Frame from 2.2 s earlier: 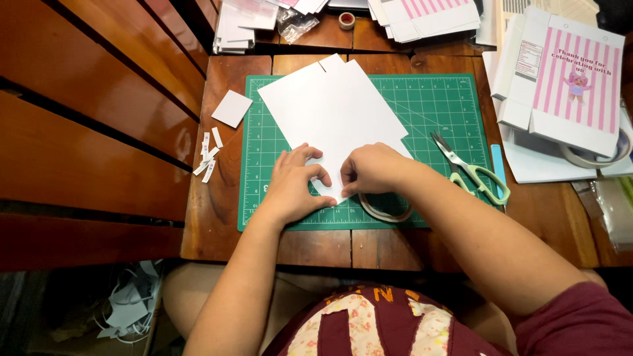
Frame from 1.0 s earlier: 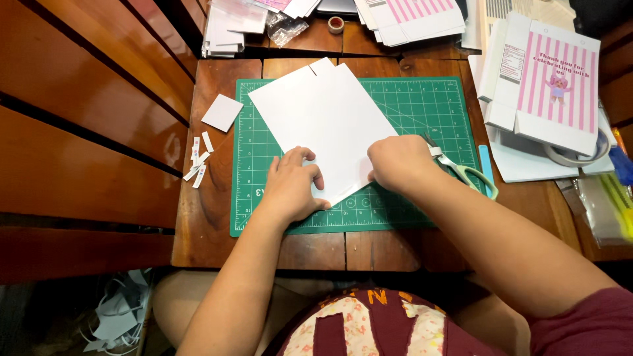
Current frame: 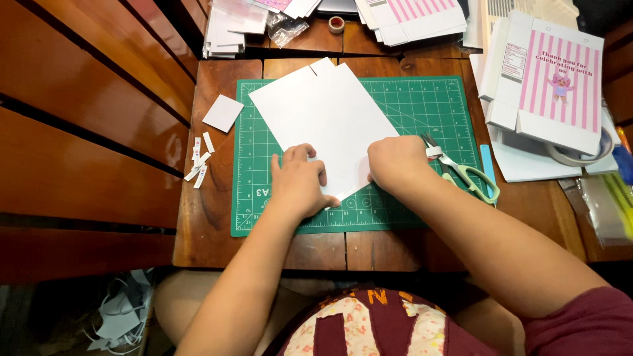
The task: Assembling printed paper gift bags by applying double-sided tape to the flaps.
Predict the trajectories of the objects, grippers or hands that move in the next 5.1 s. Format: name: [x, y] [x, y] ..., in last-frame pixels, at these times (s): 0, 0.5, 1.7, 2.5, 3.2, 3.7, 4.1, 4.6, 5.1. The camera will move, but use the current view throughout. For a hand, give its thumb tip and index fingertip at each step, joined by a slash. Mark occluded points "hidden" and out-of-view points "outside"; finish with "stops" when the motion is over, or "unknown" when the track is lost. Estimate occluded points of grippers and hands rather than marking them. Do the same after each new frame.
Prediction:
double-sided tape roll: [431, 153] hidden hidden hidden hidden [382, 171] [392, 157] [382, 149] [386, 149]
green-handled scissors: [456, 168] [456, 168] [456, 168] [456, 168] [456, 168] [456, 168] [456, 168] [449, 182] [417, 210]
left hand: [336, 204]/[323, 188] [364, 184]/[347, 164] [344, 189]/[329, 172] [346, 192]/[334, 175] [379, 174]/[360, 150] [377, 179]/[366, 157] [377, 180]/[373, 169] [375, 172]/[369, 169] [374, 170]/[371, 166]
right hand: [371, 176]/[384, 162] [372, 169]/[394, 154] [370, 156]/[380, 147] [370, 155]/[379, 146] [366, 145]/[382, 142] [362, 142]/[372, 145] [437, 155]/[436, 138] [454, 210]/[455, 184] [415, 242]/[424, 207]

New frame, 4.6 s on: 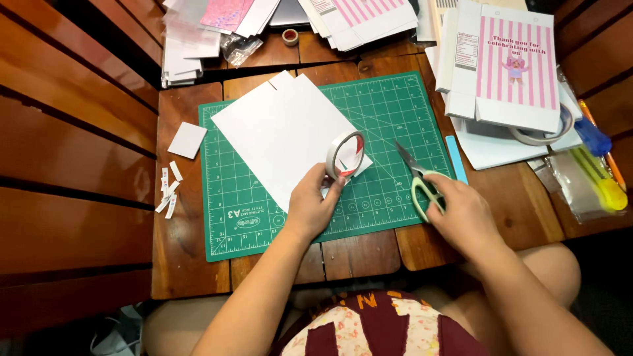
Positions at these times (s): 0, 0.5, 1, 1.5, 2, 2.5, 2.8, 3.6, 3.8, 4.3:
double-sided tape roll: [346, 155] [350, 155] [347, 154] [347, 153] [317, 139] [265, 139] [270, 141] [278, 142] stops
green-handled scissors: [420, 178] [391, 211] [381, 207] [381, 207] [419, 168] [425, 168] stops
left hand: [342, 179]/[337, 177] [342, 177]/[339, 173] [342, 176]/[339, 172] [342, 176]/[338, 172] [316, 163]/[313, 156] [270, 164]/[268, 158] [273, 163]/[273, 158] [280, 164]/[279, 159] [282, 165]/[280, 160] [284, 169]/[282, 163]
right hand: [430, 204]/[428, 179] [393, 243]/[397, 207] [381, 231]/[386, 202] [384, 229]/[384, 203] [412, 188]/[424, 165] [327, 218]/[326, 192] [338, 206]/[347, 180] [350, 154]/[372, 142] [349, 150]/[370, 141] [349, 128]/[359, 119]

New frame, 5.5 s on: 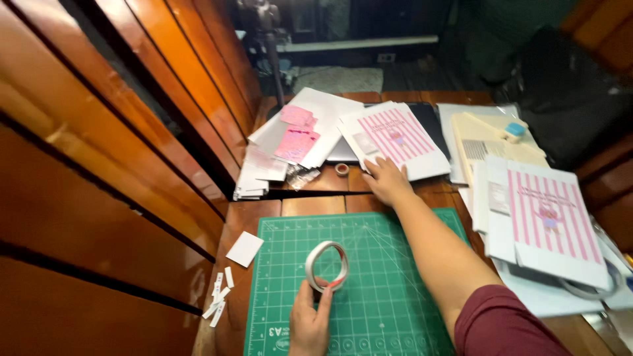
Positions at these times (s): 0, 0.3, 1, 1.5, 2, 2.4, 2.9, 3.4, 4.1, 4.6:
double-sided tape roll: [327, 266] [325, 267] [326, 266] [325, 267] [256, 281] [317, 282] [401, 294] [385, 309] [383, 305] [389, 301]
pink-striped paper gift bag: [542, 218] [542, 218] [535, 215] [550, 207] [351, 249] [341, 260] stops
left hand: [327, 289]/[328, 286] [326, 291]/[325, 287] [326, 290]/[325, 286] [325, 291]/[325, 286] [269, 305]/[268, 300] [318, 309]/[325, 305] [383, 329]/[379, 327] [369, 321]/[365, 305] [363, 327]/[366, 322] [368, 338]/[371, 336]
right hand: [365, 174]/[364, 161] [425, 206]/[424, 182] [547, 277]/[533, 244] [596, 236]/[576, 219] [409, 297]/[381, 287] [372, 323]/[361, 299] [402, 319]/[389, 311] [382, 336]/[371, 310] [380, 336]/[372, 309] [389, 330]/[386, 307]

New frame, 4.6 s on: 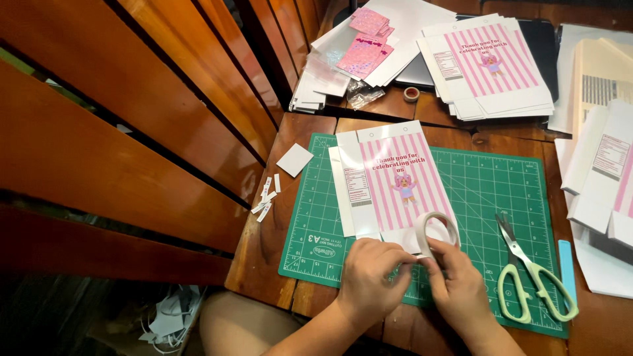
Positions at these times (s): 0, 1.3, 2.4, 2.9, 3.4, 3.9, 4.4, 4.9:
double-sided tape roll: [437, 235] [432, 267] [420, 270] [420, 271] [420, 271] [422, 273] [428, 275] hidden
left hand: [408, 262]/[412, 261] [360, 245]/[359, 241] [363, 249]/[360, 243] [365, 253]/[359, 243] [369, 258]/[361, 243] [369, 257]/[363, 244] [378, 254]/[364, 231] [381, 254]/[364, 228]
right hand: [427, 263]/[429, 242] [391, 259]/[400, 257] [376, 253]/[385, 251] [376, 253]/[384, 251] [378, 252]/[386, 249] [386, 249]/[397, 245] [391, 246]/[411, 247] [391, 244]/[411, 248]

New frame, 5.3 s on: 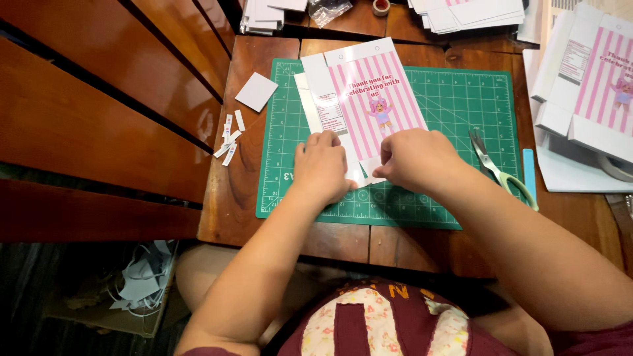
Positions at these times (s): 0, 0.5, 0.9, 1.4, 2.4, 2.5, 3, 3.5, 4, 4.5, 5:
double-sided tape roll: hidden hidden [402, 150] [403, 148] [398, 139] [397, 139] [397, 138] [389, 132] [365, 117] stops
green-handled scissors: [492, 169] [492, 169] [494, 170] [496, 171] [449, 199] [449, 198] [453, 194] [462, 190] [533, 169] stops
pink-striped paper gift bag: [366, 109] [369, 102] [368, 96] [374, 95] [381, 90] [382, 91] [381, 91] [380, 90] [376, 92] [375, 91] [367, 91]
left hand: [354, 187]/[341, 168] [372, 186]/[368, 160] [382, 171]/[382, 159] [382, 165]/[378, 166] [383, 159]/[381, 154] [383, 159]/[381, 154] [383, 158]/[380, 152] [376, 154]/[372, 149] [348, 139]/[348, 133] stops
right hand: [378, 171]/[392, 167] [400, 163]/[400, 154] [406, 172]/[409, 134] [485, 203]/[495, 176] [408, 228]/[419, 202] [406, 226]/[417, 201] [402, 221]/[411, 196] [406, 222]/[417, 195] [434, 178]/[433, 164] [378, 171]/[384, 162] [415, 119]/[435, 115]

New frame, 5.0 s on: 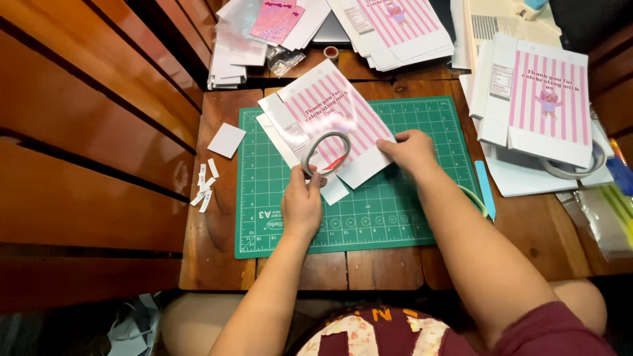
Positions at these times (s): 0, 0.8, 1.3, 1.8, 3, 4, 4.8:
double-sided tape roll: [326, 154] [229, 162] [310, 161] [337, 165] [400, 223] [370, 217] [368, 214]
pink-striped paper gift bag: [329, 127] [321, 138] stops
left hand: [315, 175]/[315, 172] [237, 189]/[237, 182] [304, 182]/[323, 178] [329, 188]/[326, 169] [314, 192]/[315, 186] [318, 204]/[316, 200] [321, 211]/[316, 201]
right hand: [377, 146]/[395, 140] [314, 194]/[299, 194] [317, 189]/[309, 170] [345, 186]/[333, 166] [362, 222]/[366, 223] [331, 202]/[336, 201] [329, 202]/[335, 200]

